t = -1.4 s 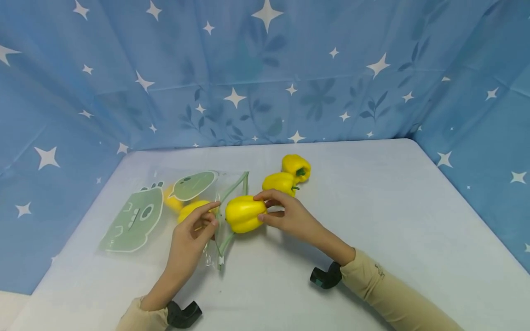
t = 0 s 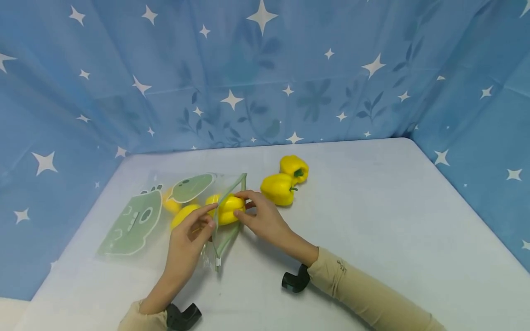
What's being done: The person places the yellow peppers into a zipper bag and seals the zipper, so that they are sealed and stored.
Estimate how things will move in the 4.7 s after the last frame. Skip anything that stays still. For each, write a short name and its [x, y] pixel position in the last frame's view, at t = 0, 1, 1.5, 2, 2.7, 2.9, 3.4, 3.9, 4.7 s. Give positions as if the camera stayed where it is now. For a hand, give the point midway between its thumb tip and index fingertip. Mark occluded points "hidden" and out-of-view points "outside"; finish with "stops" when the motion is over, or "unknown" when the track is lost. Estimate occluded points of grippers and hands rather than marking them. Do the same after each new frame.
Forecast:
yellow bell pepper: [226, 209] [210, 220] [203, 224] [184, 223] [185, 217] stops
right hand: [237, 206] [228, 223] [224, 230] [219, 239] [228, 231] [234, 222] [247, 200] [271, 183] [278, 190]

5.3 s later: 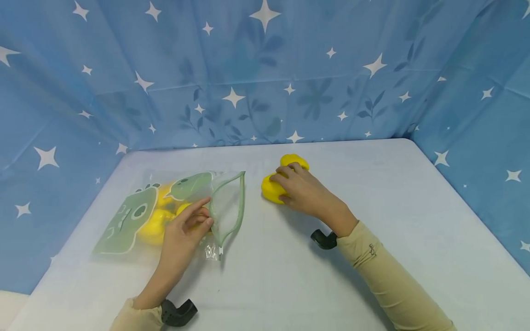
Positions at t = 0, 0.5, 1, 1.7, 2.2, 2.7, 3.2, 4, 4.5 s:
yellow bell pepper: [276, 188] [272, 190] [261, 198] [243, 204] [242, 207] [239, 209] [238, 215] [234, 209] [229, 203]
right hand: [280, 190] [277, 188] [266, 192] [252, 194] [252, 196] [250, 200] [248, 207] [245, 206] [241, 199]

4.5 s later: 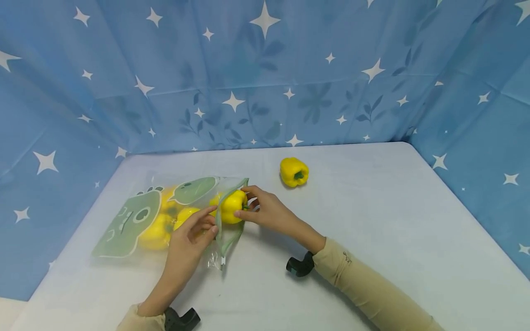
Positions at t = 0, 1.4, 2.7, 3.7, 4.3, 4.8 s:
yellow bell pepper: [229, 207] [209, 200] [204, 200] stops
right hand: [241, 203] [226, 210] [233, 213] [280, 174] [299, 168] [301, 168]

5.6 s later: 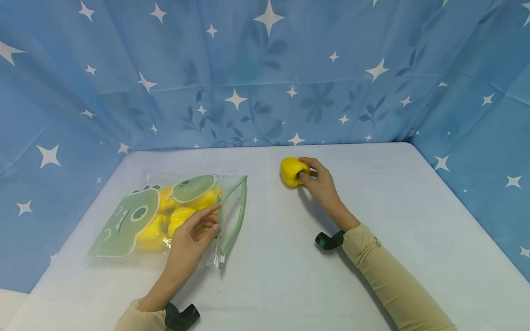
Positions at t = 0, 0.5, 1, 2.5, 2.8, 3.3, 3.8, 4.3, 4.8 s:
yellow bell pepper: [294, 172] [288, 178] [275, 186] [236, 217] [234, 220] [229, 222] [217, 221] [210, 219] [206, 218]
right hand: [304, 167] [301, 171] [290, 179] [246, 208] [243, 211] [241, 217] [234, 226] stops

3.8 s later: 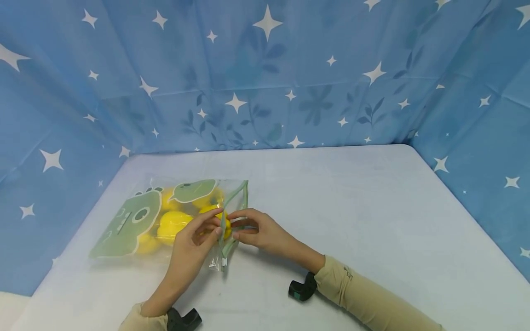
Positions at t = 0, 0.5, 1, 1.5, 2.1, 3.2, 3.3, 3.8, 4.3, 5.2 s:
clear zipper bag with green dinosaur print: [167, 221] [168, 221] [168, 220] [168, 219] [167, 220] [167, 221] [167, 220] [174, 219] [181, 220] [183, 219]
yellow bell pepper: [215, 222] [208, 219] [205, 218] [199, 221] stops
left hand: [226, 221] [228, 222] [231, 223] [234, 225] [231, 223] [232, 225] [232, 227] [251, 242] [269, 263] [251, 250]
right hand: [233, 227] [231, 229] [232, 227] [230, 228] [231, 226] [239, 219] [240, 217] [248, 204] [254, 193] [261, 212]

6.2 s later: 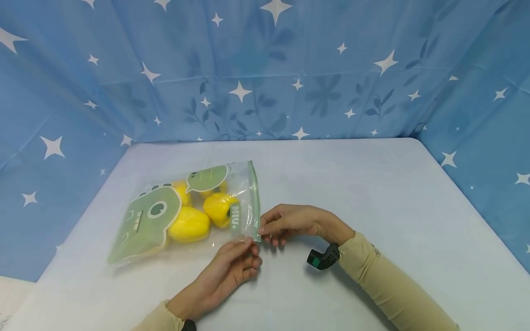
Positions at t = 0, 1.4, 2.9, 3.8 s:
clear zipper bag with green dinosaur print: [188, 211] [193, 211] [209, 211] [227, 205]
left hand: [256, 244] [261, 251] [285, 257] [299, 246]
right hand: [265, 238] [267, 225] [277, 184] [287, 162]

